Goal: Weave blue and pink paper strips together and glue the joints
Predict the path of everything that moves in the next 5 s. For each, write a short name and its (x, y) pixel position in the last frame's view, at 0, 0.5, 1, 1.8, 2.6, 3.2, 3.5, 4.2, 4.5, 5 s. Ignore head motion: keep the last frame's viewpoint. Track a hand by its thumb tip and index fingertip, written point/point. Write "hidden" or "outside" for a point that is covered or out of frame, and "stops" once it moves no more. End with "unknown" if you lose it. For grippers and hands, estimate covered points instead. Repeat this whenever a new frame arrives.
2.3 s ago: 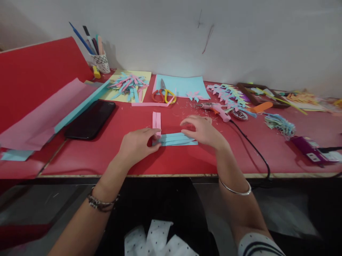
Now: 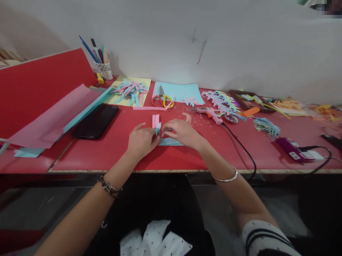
blue and pink paper strip weave: (163, 139) (163, 137) (163, 140) (163, 140) (162, 138) (160, 131) (157, 127) (156, 124) (158, 130) (157, 128)
left hand: (159, 133)/(156, 135) (159, 132)/(156, 137) (159, 131)/(154, 141) (158, 131)/(153, 140) (159, 131)/(154, 140) (162, 136)/(158, 140) (160, 134)/(157, 138) (158, 132)/(156, 137) (158, 131)/(154, 141) (158, 130)/(154, 143)
right hand: (165, 132)/(163, 135) (162, 129)/(158, 127) (177, 146)/(173, 143) (173, 151)/(172, 143) (175, 138)/(171, 142) (163, 131)/(159, 134) (160, 131)/(158, 132) (153, 132)/(150, 122) (162, 112)/(158, 107) (166, 110)/(162, 108)

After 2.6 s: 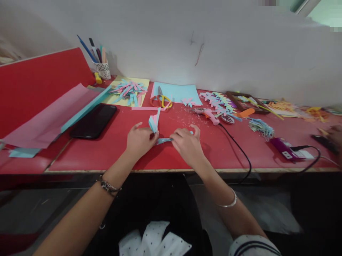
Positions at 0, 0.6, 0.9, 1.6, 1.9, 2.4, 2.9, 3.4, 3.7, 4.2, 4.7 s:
blue and pink paper strip weave: (161, 138) (158, 131) (156, 127) (154, 125) (156, 130) (155, 128) (155, 128) (153, 127) (153, 127) (161, 132) (166, 141)
long pink paper strip: (148, 108) (148, 108) (148, 108) (148, 108) (148, 108) (150, 109) (178, 95) (159, 134) (159, 137) (161, 160) (163, 161)
left hand: (158, 132)/(152, 140) (160, 136)/(156, 140) (159, 134)/(155, 139) (157, 132)/(154, 137) (157, 131)/(153, 141) (157, 130)/(152, 143) (157, 129)/(152, 143) (158, 130)/(152, 143) (157, 131)/(151, 144) (163, 137)/(159, 141) (158, 143)/(163, 136)
right hand: (173, 138)/(169, 142) (162, 131)/(158, 134) (159, 131)/(156, 132) (152, 132)/(148, 122) (160, 112)/(157, 107) (164, 110)/(160, 108) (175, 113)/(174, 115) (162, 149)/(159, 152) (161, 153)/(159, 156) (161, 165)/(151, 157) (164, 165)/(158, 158)

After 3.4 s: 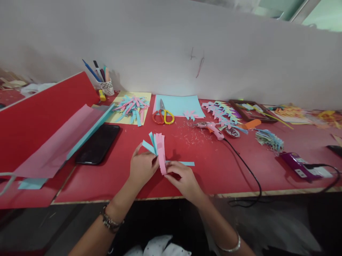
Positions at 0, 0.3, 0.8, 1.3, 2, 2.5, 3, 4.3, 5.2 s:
blue and pink paper strip weave: (156, 149) (155, 149) (164, 153) (170, 161) (169, 162) (168, 161) stops
long pink paper strip: (162, 156) (162, 158) (165, 184) (167, 185) (167, 184) (167, 182) (166, 182) (165, 178) (165, 177)
left hand: (161, 153)/(155, 165) (160, 154)/(155, 166) (166, 160)/(162, 162) (161, 164)/(166, 156) (155, 167)/(162, 159) (159, 166)/(161, 160) (159, 166)/(159, 158) (158, 167)/(157, 169) (162, 170)/(157, 169)
right hand: (165, 173)/(163, 177) (165, 177)/(162, 180) (165, 190)/(154, 180) (168, 191)/(161, 182) (170, 192)/(164, 184) (169, 190)/(163, 183) (168, 190)/(160, 183) (169, 181)/(161, 181) (175, 164)/(178, 163)

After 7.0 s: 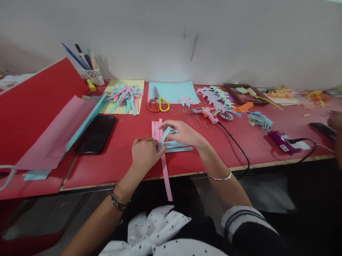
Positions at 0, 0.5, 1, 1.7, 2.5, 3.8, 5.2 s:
long pink paper strip: (164, 160) (164, 160) (164, 162) (164, 160) (164, 162) (162, 136) (160, 133)
left hand: (164, 144)/(156, 150) (158, 143)/(155, 148) (157, 141)/(155, 149) (164, 144)/(157, 150) (158, 138)/(152, 145) (156, 139)/(152, 146) (154, 151)/(158, 151)
right hand: (168, 136)/(158, 131) (173, 146)/(168, 147) (168, 180)/(164, 164) (172, 137)/(170, 142) (168, 178)/(161, 170) (162, 150)/(162, 147) (161, 154)/(159, 151)

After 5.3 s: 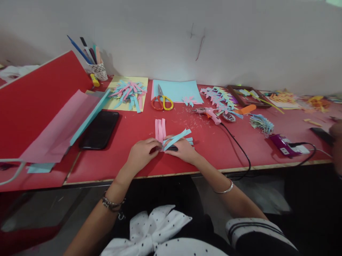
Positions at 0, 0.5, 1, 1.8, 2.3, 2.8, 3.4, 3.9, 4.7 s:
left hand: (157, 149)/(161, 149) (157, 149)/(161, 149) (155, 155)/(162, 152) (159, 160)/(165, 152) (160, 163)/(165, 151) (159, 161)/(164, 151) (160, 151)/(161, 144) (158, 153)/(161, 152) (166, 155)/(167, 150)
right hand: (164, 152)/(162, 149) (165, 151)/(162, 148) (165, 151)/(164, 148) (188, 143)/(188, 148) (187, 147)/(188, 151) (170, 150)/(168, 140) (165, 151)/(163, 145) (168, 150)/(166, 146) (182, 141)/(183, 144)

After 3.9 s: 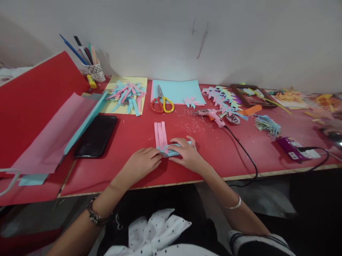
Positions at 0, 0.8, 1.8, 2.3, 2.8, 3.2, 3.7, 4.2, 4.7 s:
pink hot glue gun: (212, 114) (212, 114) (211, 114) (210, 125) (191, 144) (192, 145) (194, 145) (201, 145) (211, 144)
left hand: (159, 160)/(162, 158) (167, 162)/(167, 156) (158, 148)/(158, 155) (154, 150)/(154, 157) (154, 149)/(155, 156) (154, 149)/(156, 155) (154, 150)/(154, 156) (154, 150)/(155, 155) (155, 149)/(156, 154)
right hand: (169, 156)/(167, 152) (184, 147)/(185, 150) (208, 120)/(214, 117) (206, 135)/(213, 129) (192, 156)/(195, 145) (194, 155)/(194, 145) (198, 154)/(197, 146) (205, 154)/(203, 146) (214, 153)/(212, 145)

